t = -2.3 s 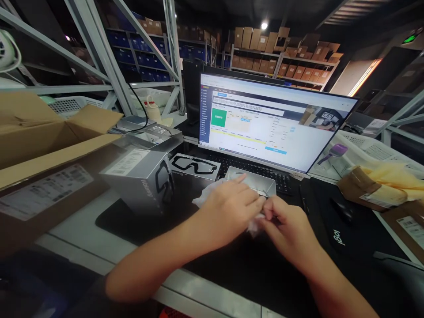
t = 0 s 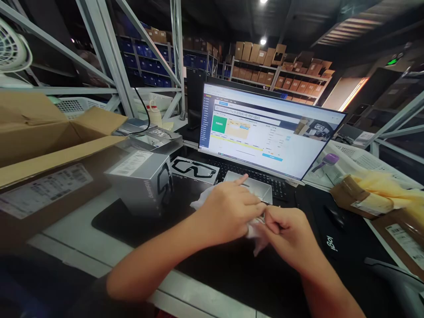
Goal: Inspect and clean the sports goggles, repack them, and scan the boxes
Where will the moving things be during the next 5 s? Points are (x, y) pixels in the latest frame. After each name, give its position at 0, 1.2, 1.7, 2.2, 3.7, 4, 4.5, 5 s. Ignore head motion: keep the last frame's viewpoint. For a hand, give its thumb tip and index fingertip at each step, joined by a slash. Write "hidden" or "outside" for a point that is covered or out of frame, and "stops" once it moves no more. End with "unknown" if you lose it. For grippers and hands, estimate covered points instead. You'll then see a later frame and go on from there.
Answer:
clear sports goggles: (262, 212) (255, 217) (261, 212) (262, 210) (268, 199) (276, 198) (273, 202) (260, 200)
white cleaning cloth: (257, 234) (273, 229) (260, 221) (260, 222) (270, 202) (290, 198) (286, 199) (266, 201)
left hand: (254, 209)/(263, 210) (246, 201)/(258, 200) (259, 208)/(263, 205) (260, 203)/(269, 198) (265, 213)/(260, 210) (271, 216)/(269, 210) (266, 214)/(265, 211) (260, 209)/(260, 207)
right hand: (256, 221)/(284, 233) (276, 239)/(304, 238) (275, 216)/(287, 230) (268, 216)/(286, 231) (265, 210)/(288, 234) (305, 183)/(304, 203) (292, 194)/(304, 216) (266, 206)/(278, 234)

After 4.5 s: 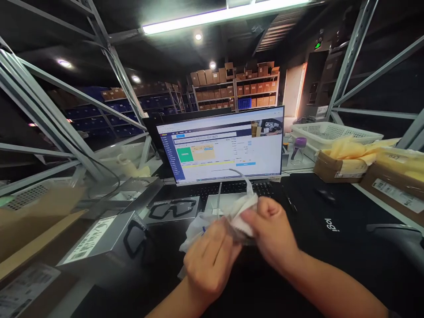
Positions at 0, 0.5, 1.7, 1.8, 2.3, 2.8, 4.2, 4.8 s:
clear sports goggles: (236, 223) (225, 225) (232, 215) (231, 215) (230, 214) (240, 231) (240, 237) (241, 238)
white cleaning cloth: (242, 216) (231, 224) (246, 212) (241, 213) (249, 213) (277, 207) (267, 218) (253, 238)
left hand: (237, 237)/(234, 234) (228, 234)/(227, 232) (232, 231)/(231, 223) (231, 229)/(229, 222) (224, 228)/(229, 224) (222, 245)/(227, 240) (225, 247)/(230, 240) (232, 249)/(239, 243)
right hand: (240, 211)/(268, 225) (229, 231)/(253, 255) (246, 200)/(271, 211) (240, 206)/(266, 219) (246, 198)/(272, 203) (276, 207)/(315, 212) (267, 207)/(261, 205) (260, 241)/(257, 246)

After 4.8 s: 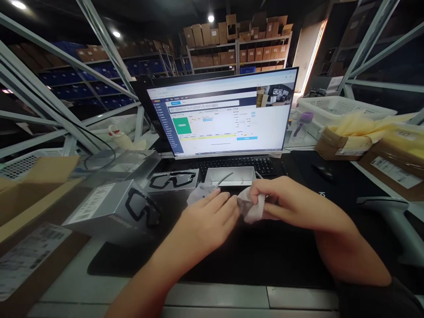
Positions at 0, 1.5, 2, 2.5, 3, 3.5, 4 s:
clear sports goggles: (241, 205) (226, 175) (223, 184) (228, 184) (229, 183) (230, 180) (234, 180)
white cleaning cloth: (253, 205) (262, 158) (231, 197) (232, 194) (229, 196) (232, 192) (247, 183)
left hand: (232, 214)/(239, 209) (218, 188)/(216, 180) (215, 197)/(221, 189) (223, 199)/(226, 200) (223, 201)/(227, 202) (228, 201)/(232, 199) (234, 201)/(239, 196)
right hand: (260, 208)/(256, 211) (265, 152)/(282, 157) (240, 197)/(253, 195) (234, 200)/(256, 201) (235, 204)/(256, 207) (237, 199)/(260, 203) (254, 162)/(269, 180)

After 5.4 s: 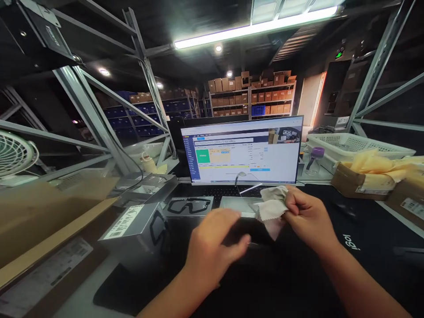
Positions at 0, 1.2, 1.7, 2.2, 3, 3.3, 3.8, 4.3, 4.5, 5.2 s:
clear sports goggles: (246, 200) (248, 235) (251, 245) (244, 226) (239, 218) (244, 217) (246, 215) (235, 214) (241, 232) (239, 235)
white cleaning cloth: (272, 209) (267, 246) (273, 251) (293, 197) (249, 232) (262, 220) (261, 221) (273, 219) (278, 218) (254, 240)
left hand: (245, 231)/(243, 213) (237, 232)/(244, 223) (238, 234)/(246, 226) (226, 222)/(233, 216) (227, 219)/(231, 209) (233, 223)/(238, 210) (234, 220)/(238, 209) (219, 214)/(226, 202) (228, 225)/(239, 213) (230, 223)/(238, 204)
right hand: (289, 212)/(300, 216) (271, 247)/(298, 235) (274, 253)/(299, 248) (287, 198)/(305, 192) (247, 232)/(273, 230) (261, 216)/(284, 220) (264, 210)/(285, 213) unknown

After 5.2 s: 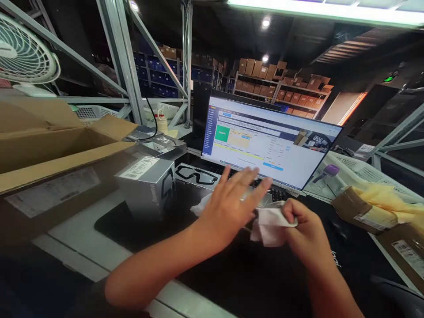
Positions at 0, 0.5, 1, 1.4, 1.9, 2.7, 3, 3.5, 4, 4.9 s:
clear sports goggles: (253, 216) (264, 211) (274, 202) (272, 201) (272, 217) (230, 162) (240, 182) (266, 198) (260, 198) (265, 207)
white cleaning cloth: (270, 225) (269, 227) (285, 218) (285, 210) (282, 233) (298, 231) (302, 231) stops
left hand: (248, 203)/(265, 189) (257, 219)/(262, 209) (259, 218)/(269, 219) (260, 214)/(268, 220) (263, 223)/(266, 228) (235, 181)/(231, 172) (249, 191)/(240, 179) (242, 207)/(237, 205) (242, 186)/(241, 190) (243, 194)/(246, 197)
right hand: (281, 223)/(290, 227) (273, 231)/(290, 242) (290, 210)/(302, 222) (297, 195)/(303, 207) (294, 228)/(295, 230) (276, 203)/(275, 188) (252, 214)/(249, 206) (303, 194)/(298, 189) (297, 191)/(289, 188) (286, 191)/(280, 187)

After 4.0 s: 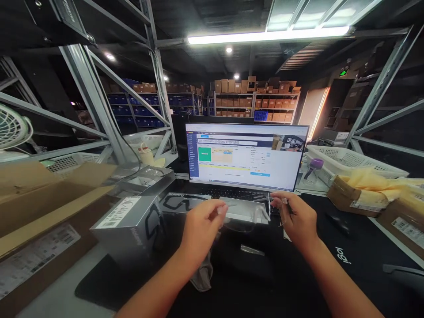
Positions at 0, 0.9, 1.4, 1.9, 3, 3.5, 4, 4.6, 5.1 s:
clear sports goggles: (245, 215) (250, 224) (242, 215) (261, 198) (254, 217) (247, 255) (239, 262) (238, 265) (241, 253)
translucent plastic bag: (201, 234) (201, 234) (201, 234) (201, 234) (211, 247) (206, 248) (213, 254) (212, 263) (222, 235)
left hand: (225, 207)/(226, 210) (224, 216)/(228, 218) (217, 195)/(217, 200) (223, 209)/(219, 207) (212, 259)/(214, 274) (208, 265)/(214, 273) (201, 270)/(210, 279) (225, 250)/(228, 251) (197, 240)/(200, 241)
right hand: (279, 198)/(272, 196) (270, 200)/(263, 197) (268, 212)/(259, 208) (280, 194)/(279, 194) (279, 214)/(278, 216) (261, 249)/(255, 247) (262, 256)/(249, 252) (260, 260)/(244, 257) (257, 252)/(249, 250)

